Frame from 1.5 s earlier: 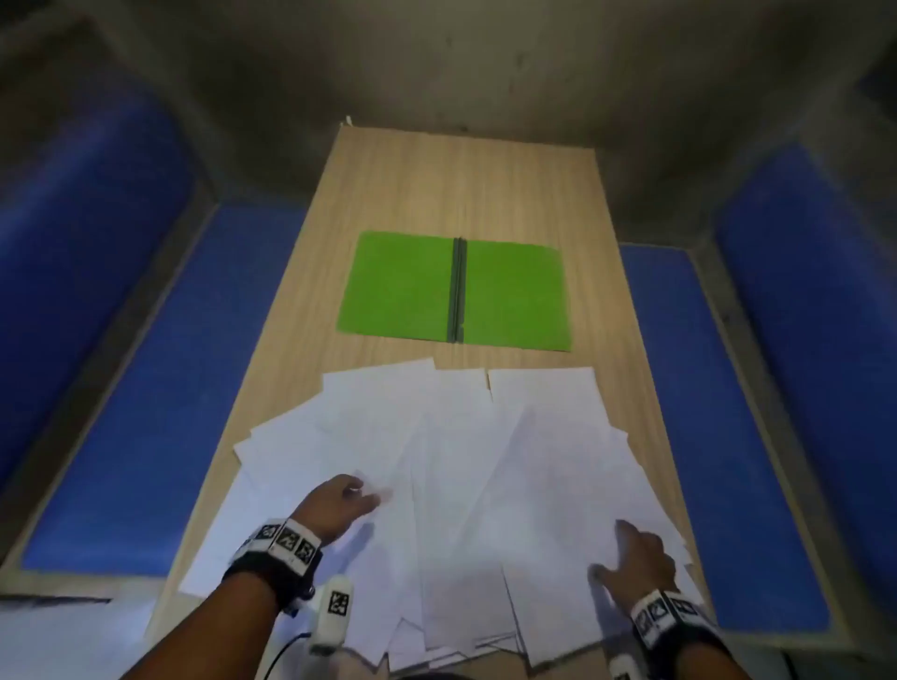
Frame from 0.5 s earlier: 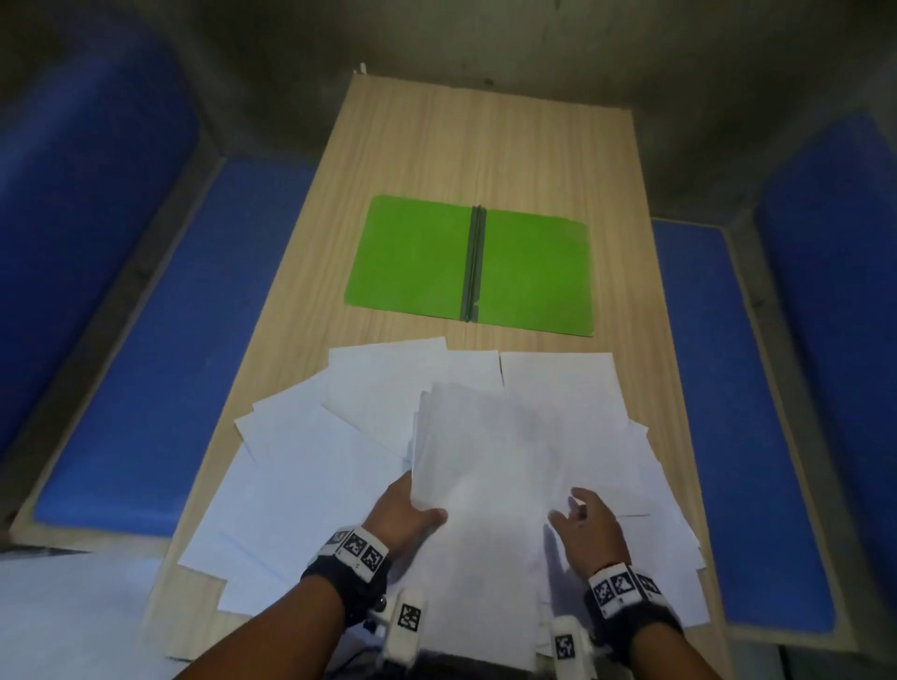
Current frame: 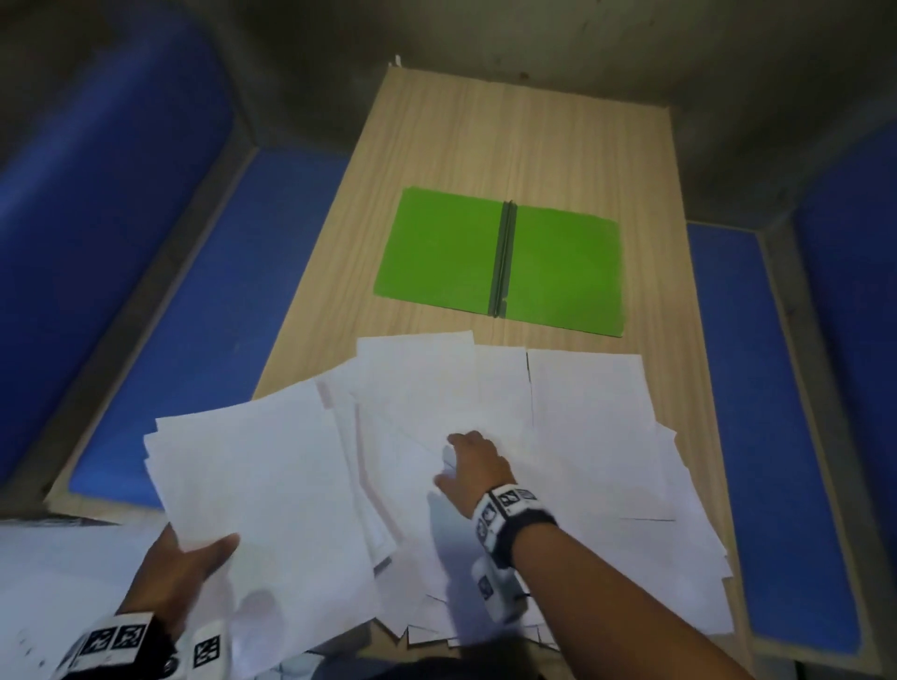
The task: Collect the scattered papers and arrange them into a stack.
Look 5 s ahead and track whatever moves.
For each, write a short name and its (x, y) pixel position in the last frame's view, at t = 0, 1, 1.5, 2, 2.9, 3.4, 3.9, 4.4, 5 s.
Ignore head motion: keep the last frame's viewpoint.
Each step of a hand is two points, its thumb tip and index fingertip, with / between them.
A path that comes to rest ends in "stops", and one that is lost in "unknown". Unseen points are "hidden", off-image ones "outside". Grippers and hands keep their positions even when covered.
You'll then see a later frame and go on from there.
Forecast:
stack of white papers: (266, 526) (326, 517) (312, 518) (320, 519) (302, 525) (314, 530) (323, 530) (258, 547) (252, 545)
bunch of white paper sheets: (421, 498) (460, 498) (602, 468) (596, 443) (416, 469) (557, 468) (551, 468) (526, 343) (369, 472)
left hand: (239, 540)/(222, 514) (297, 527)/(273, 501) (288, 540)/(257, 504) (296, 535)/(266, 503) (292, 538)/(269, 512) (279, 545)/(262, 513) (290, 541)/(271, 514) (232, 570)/(203, 551) (241, 563)/(213, 546)
right hand: (438, 474)/(450, 444) (483, 503)/(496, 502) (639, 466)/(677, 454) (633, 452)/(650, 434) (454, 441)/(473, 414) (603, 452)/(619, 452) (607, 448)/(609, 428) (554, 370)/(558, 364) (419, 442)/(435, 417)

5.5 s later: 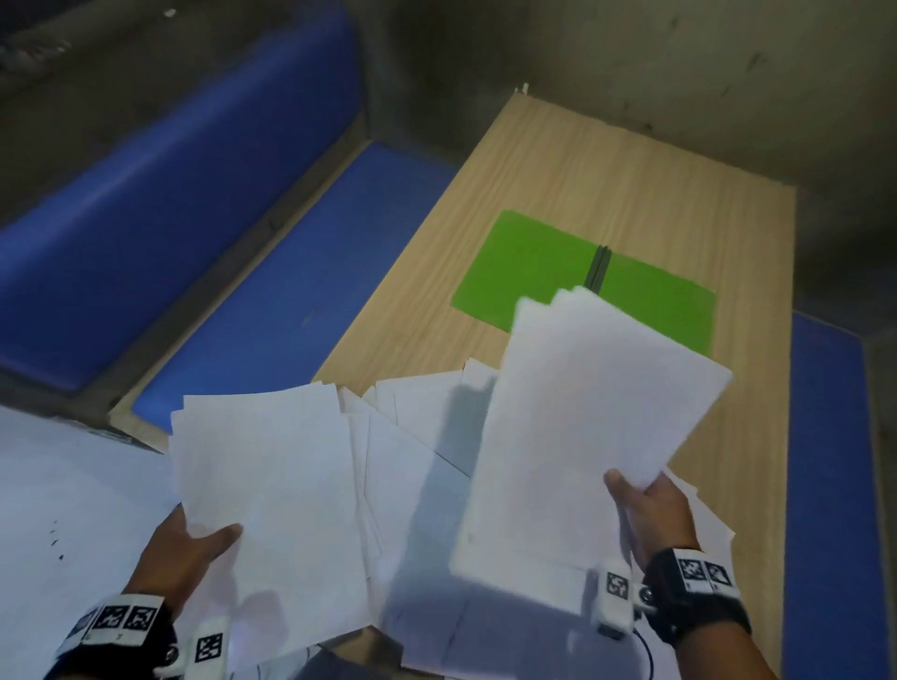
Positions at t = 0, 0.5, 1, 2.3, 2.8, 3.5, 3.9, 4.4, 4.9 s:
stack of white papers: (273, 512) (256, 513) (265, 502) (446, 410) (520, 458) (539, 468) (470, 415) (538, 527) (582, 428)
bunch of white paper sheets: (582, 442) (375, 514) (505, 526) (595, 602) (580, 603) (575, 600) (706, 521) hidden hidden
left hand: (237, 532)/(217, 506) (248, 544)/(215, 522) (231, 530)/(201, 512) (409, 417)/(411, 403) (468, 453)/(454, 443) (492, 456)/(495, 451) (439, 423)/(430, 400) (493, 521)/(495, 514) (524, 470)/(517, 427)
right hand: (607, 475)/(611, 467) (433, 500)/(457, 458) (585, 521)/(583, 506) (685, 603)/(681, 605) (687, 616)/(675, 605) (699, 621)/(690, 614) (792, 578)/(797, 569) (571, 583)/(582, 551) (630, 526)/(650, 502)

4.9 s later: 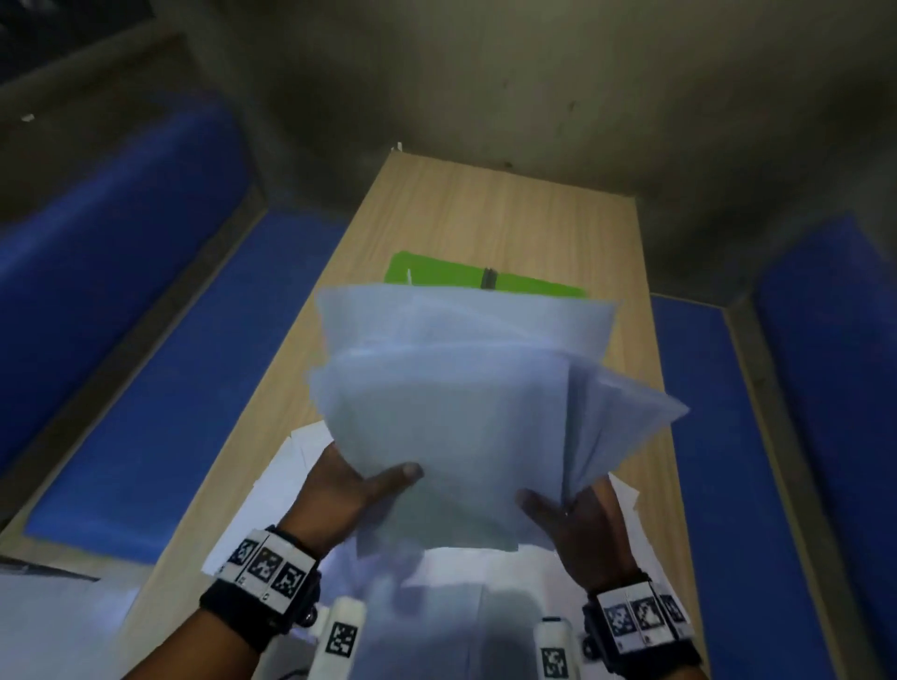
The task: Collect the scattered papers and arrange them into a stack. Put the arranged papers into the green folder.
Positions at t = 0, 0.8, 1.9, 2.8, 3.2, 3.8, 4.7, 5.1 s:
stack of white papers: (462, 421) (476, 460) (478, 466) (472, 474) (472, 472) (337, 478) (112, 524) (128, 517)
bunch of white paper sheets: hidden hidden hidden hidden hidden (404, 583) (351, 576) (361, 540)
left hand: (415, 469)/(405, 433) (415, 465)/(410, 427) (407, 422)/(412, 426) (441, 487)/(426, 448) (438, 484)/(426, 464) (300, 507)/(285, 520) (137, 571)/(114, 611) unknown
right hand: (517, 496)/(534, 471) (536, 542)/(551, 433) (558, 450)/(564, 428) (493, 490)/(516, 463) (498, 501)/(510, 476) (419, 469)/(447, 448) (398, 547)/(412, 505) (430, 498)/(430, 481)

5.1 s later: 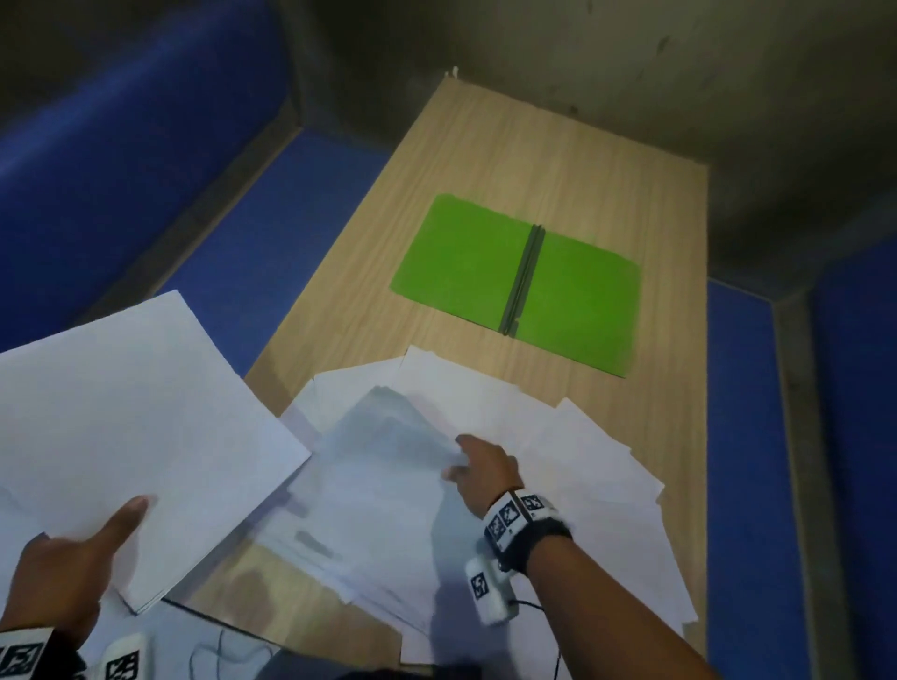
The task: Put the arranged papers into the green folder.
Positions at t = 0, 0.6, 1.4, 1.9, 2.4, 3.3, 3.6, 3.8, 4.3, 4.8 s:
stack of white papers: (149, 439) (170, 431) (225, 448) (239, 454) (310, 446) (496, 523) (528, 409) (503, 434) (521, 436) (522, 449)
bunch of white paper sheets: (385, 498) (613, 508) (559, 596) (574, 596) (604, 588) hidden hidden hidden hidden hidden
right hand: (454, 462)/(455, 444) (652, 485)/(659, 465) (594, 550)/(574, 503) (597, 527)/(571, 510) (628, 521)/(613, 513) (541, 537)/(546, 492) (588, 460)/(619, 411) (545, 455)/(572, 417) (548, 463)/(575, 427) (621, 418)/(597, 428)

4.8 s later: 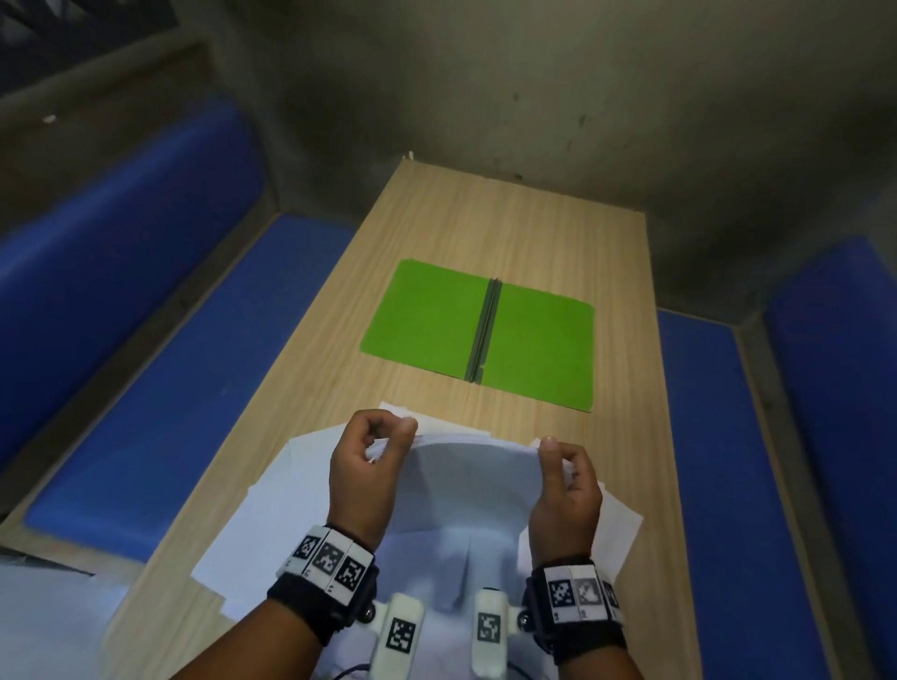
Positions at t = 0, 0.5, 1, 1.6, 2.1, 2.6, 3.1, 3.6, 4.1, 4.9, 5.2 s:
stack of white papers: (467, 484) (465, 472) (429, 470) (336, 518) (282, 523) (268, 541) (218, 545) (211, 556) (229, 547) (243, 551) (185, 548)
bunch of white paper sheets: hidden hidden hidden (444, 478) (543, 529) (560, 539) (540, 429) (366, 541) (525, 554) (536, 541) (596, 444)
left hand: (414, 424)/(402, 425) (432, 477)/(418, 458) (401, 496)/(387, 476) (313, 531)/(295, 540) (260, 540)/(240, 557) (245, 560)/(220, 587) (195, 569)/(170, 598) (199, 570)/(175, 601) (204, 569)/(181, 596) (218, 575)/(191, 597) (161, 579)/(139, 592)
right hand: (551, 444)/(539, 458) (492, 492)/(512, 467) (476, 473)/(484, 461) (444, 511)/(455, 516) (573, 562)/(617, 562) (589, 570)/(612, 563) (562, 458)/(575, 454) (405, 515)/(432, 473) (550, 559)/(593, 577) (577, 538)/(589, 530) (616, 474)/(628, 474)

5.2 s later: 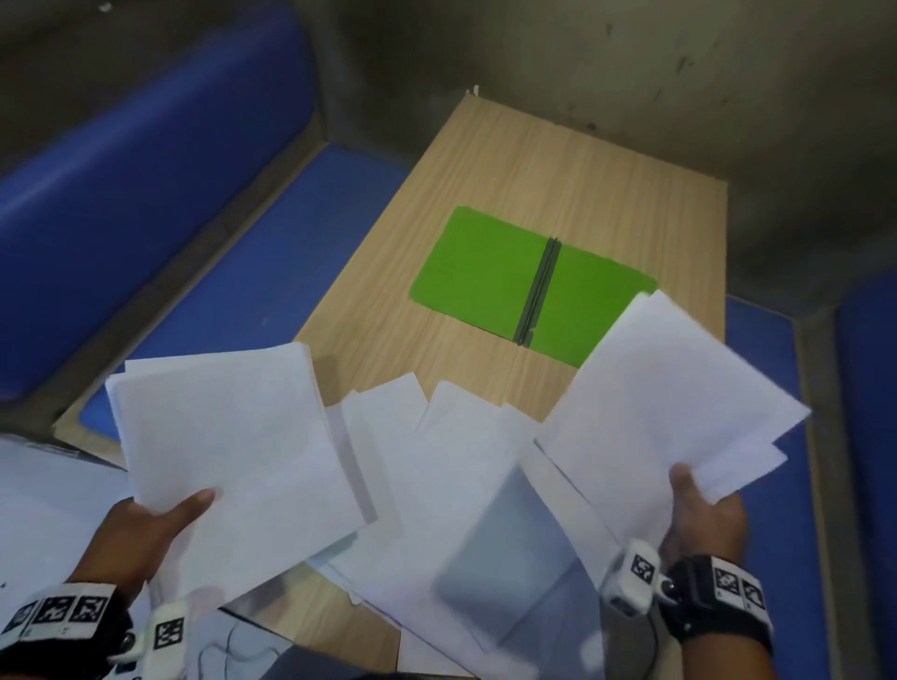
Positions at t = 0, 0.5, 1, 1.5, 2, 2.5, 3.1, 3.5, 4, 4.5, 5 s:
stack of white papers: (235, 470) (215, 493) (219, 486) (256, 485) (264, 492) (261, 492) (232, 457) (469, 496) (529, 446) (538, 450) (551, 475)
bunch of white paper sheets: (659, 428) (384, 515) (456, 532) (501, 513) (504, 565) (435, 584) (483, 540) hidden hidden hidden hidden
left hand: (215, 496)/(193, 504) (202, 512)/(178, 534) (198, 505)/(177, 524) (232, 506)/(209, 518) (242, 511)/(216, 529) (235, 515)/(213, 531) (213, 484)/(186, 491) (399, 489)/(391, 472) (487, 464)/(480, 437) (505, 452)/(495, 416) (492, 399)/(489, 415)
right hand: (678, 462)/(688, 462) (424, 476)/(446, 445) (497, 493)/(521, 476) (546, 492)/(552, 477) (550, 530)/(551, 508) (489, 560)/(493, 519) (535, 531)/(534, 514) (544, 502)/(549, 474) (575, 493)/(601, 461) (574, 483)/(598, 466) (649, 464)/(631, 458)

